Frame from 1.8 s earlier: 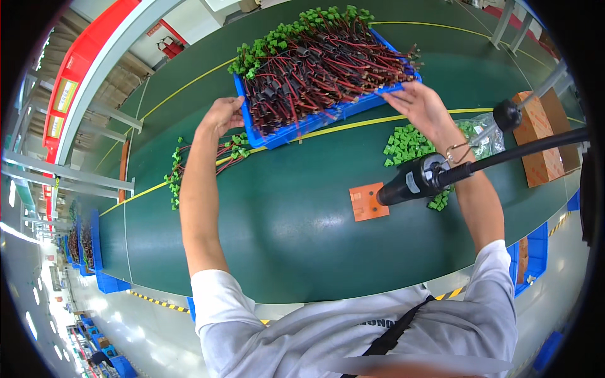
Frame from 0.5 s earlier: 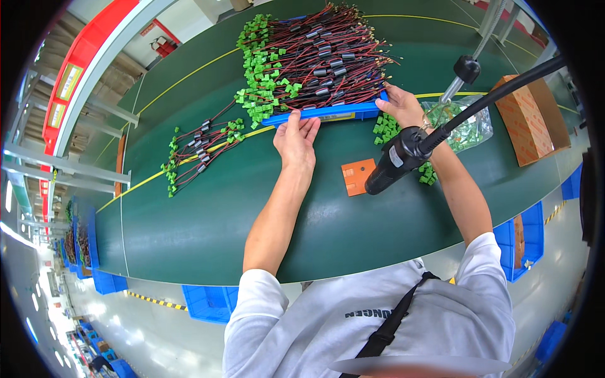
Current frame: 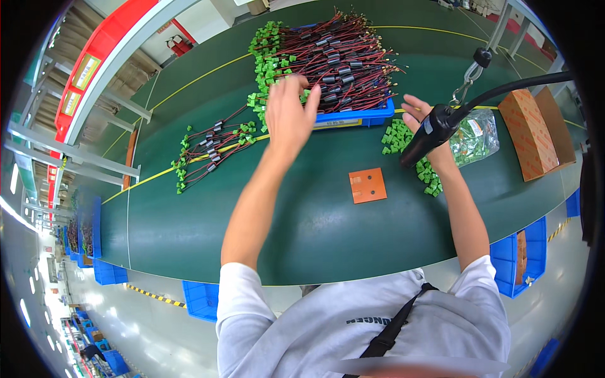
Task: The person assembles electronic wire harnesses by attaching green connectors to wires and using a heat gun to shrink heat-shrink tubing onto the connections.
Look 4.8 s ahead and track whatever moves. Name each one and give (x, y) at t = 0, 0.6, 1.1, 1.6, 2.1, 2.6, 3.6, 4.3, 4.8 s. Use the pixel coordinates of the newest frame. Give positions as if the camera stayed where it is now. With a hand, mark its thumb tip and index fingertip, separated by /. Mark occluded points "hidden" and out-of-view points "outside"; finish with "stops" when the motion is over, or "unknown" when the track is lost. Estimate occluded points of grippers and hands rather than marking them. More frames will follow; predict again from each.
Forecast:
bunch of red and black wire harnesses: hidden hidden (317, 53) (325, 54) (277, 41) (273, 61) (283, 164) (291, 189) (300, 205)
left hand: (319, 93)/(304, 87) (311, 68)/(311, 35) (318, 64)/(313, 49) (322, 58)/(323, 49) (275, 45)/(273, 43) (272, 62)/(275, 51) (268, 172)/(275, 154) (283, 212)/(276, 174) (313, 179)/(314, 166)
right hand: (402, 118)/(405, 97) (410, 140)/(406, 130) (406, 145)/(403, 136) (408, 156)/(397, 136) (402, 145)/(397, 138) (399, 145)/(394, 135) (412, 176)/(416, 156) (422, 170)/(422, 160) (427, 156)/(428, 146)

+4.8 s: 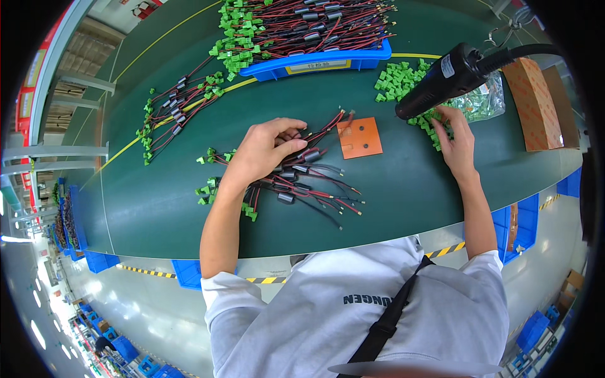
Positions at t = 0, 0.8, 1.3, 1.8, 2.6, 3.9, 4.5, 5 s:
red and black wire harness with ferrite: (295, 137) (280, 131) (288, 136) (287, 154) (294, 150) stops
small green connector: hidden (396, 85) (352, 100) (357, 114) (355, 122) stops
left hand: (302, 143)/(302, 127) (285, 137)/(284, 115) (320, 123)/(317, 113) (321, 138)/(319, 139) (331, 132)/(331, 134) (335, 131)/(333, 133) (335, 133)/(333, 129) (332, 129)/(330, 125)
right hand: (434, 121)/(437, 110) (395, 90)/(391, 79) (349, 105)/(347, 97) (357, 121)/(355, 110) (360, 128)/(354, 115) (358, 129)/(350, 118) stops

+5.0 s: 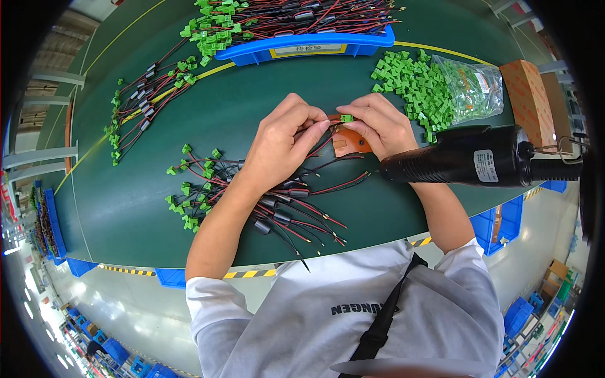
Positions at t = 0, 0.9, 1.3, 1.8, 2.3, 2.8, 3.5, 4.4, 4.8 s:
black electric screwdriver: (463, 158) (463, 158) (463, 158) (463, 158) (460, 152) (419, 126) (410, 115) (408, 107) (407, 92)
red and black wire harness with ferrite: (278, 146) (272, 153) (265, 157) (253, 165) (247, 168) (252, 168) (249, 167) (246, 167) (244, 169)
small green connector: (347, 118) (341, 123) (336, 126) (340, 145) (345, 141) (351, 141) (349, 140) (346, 140) (335, 142)
left hand: (323, 124)/(321, 119) (327, 124)/(323, 127) (325, 127)/(321, 132) (326, 142)/(322, 148) (328, 140)/(322, 143) (329, 140)/(324, 140) (325, 140)/(324, 144) (329, 137)/(322, 141) (324, 142)/(318, 147)
right hand: (351, 123)/(342, 108) (348, 127)/(342, 114) (344, 137)/(337, 120) (349, 149)/(350, 142) (429, 128)/(468, 75) (403, 110)/(402, 79) (376, 98)/(371, 80) (370, 98)/(366, 82) (330, 99)/(341, 86)

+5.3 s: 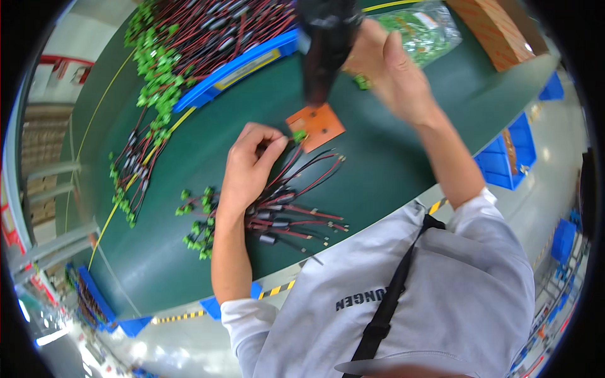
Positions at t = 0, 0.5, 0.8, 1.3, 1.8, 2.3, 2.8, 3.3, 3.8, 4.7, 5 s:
red and black wire harness with ferrite: (248, 165) (232, 175) (208, 145) (189, 155) (151, 170) (140, 186) (229, 126) (234, 126) stops
small green connector: (300, 136) (305, 135) (285, 111) (257, 129) (261, 110) (265, 93) (270, 76) (277, 78) stops
red and black wire harness with ferrite: hidden hidden hidden (238, 183) (238, 183) (238, 183) (238, 183) (230, 168) (239, 163) stops
small green connector: hidden hidden hidden hidden hidden hidden hidden (372, 83) (314, 86) (306, 155) (308, 151)
left hand: (280, 140)/(277, 143) (257, 168)/(253, 165) (229, 135)/(227, 134) (195, 156)/(196, 141) (146, 173)/(144, 152) (147, 184)/(134, 171) (239, 133)/(236, 111) (244, 166)/(241, 158) (279, 140)/(277, 128) (271, 153)/(272, 140) (274, 142)/(273, 129)
right hand: (399, 35)/(327, 17) (393, 85)/(403, 76) (401, 49)/(398, 43) (365, 52)/(358, 39) (364, 53)/(357, 48) (367, 51)/(361, 42) (367, 60)/(360, 49) (359, 61)/(350, 56) (311, 97)/(304, 92) (311, 156)/(300, 151) (316, 158)/(300, 146)

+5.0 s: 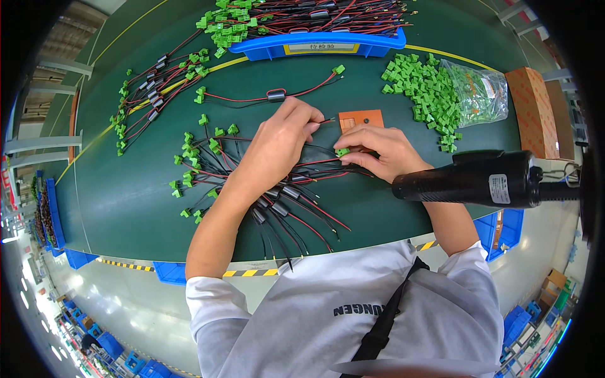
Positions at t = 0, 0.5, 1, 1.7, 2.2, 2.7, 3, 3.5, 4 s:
black electric screwdriver: (473, 180) (473, 180) (473, 180) (473, 180) (473, 180) (473, 180) (473, 180) (474, 128) (431, 105)
red and black wire harness with ferrite: (276, 137) (276, 140) (276, 142) (277, 142) (277, 143) (275, 145) (273, 147) stops
small green connector: (342, 151) (350, 133) (348, 134) (349, 133) (348, 138) (348, 142) (350, 139) stops
left hand: (311, 127)/(316, 115) (326, 134)/(324, 134) (330, 142)/(328, 140) (330, 139)/(326, 137) (332, 142)/(329, 138) (335, 141)/(331, 139) stops
right hand: (346, 161)/(337, 143) (353, 139)/(349, 122) (352, 138)/(347, 120) (353, 137)/(347, 124) (353, 142)/(345, 129) (357, 151)/(350, 136) (361, 149)/(354, 131) (445, 121)/(463, 54) (386, 92)/(398, 70)

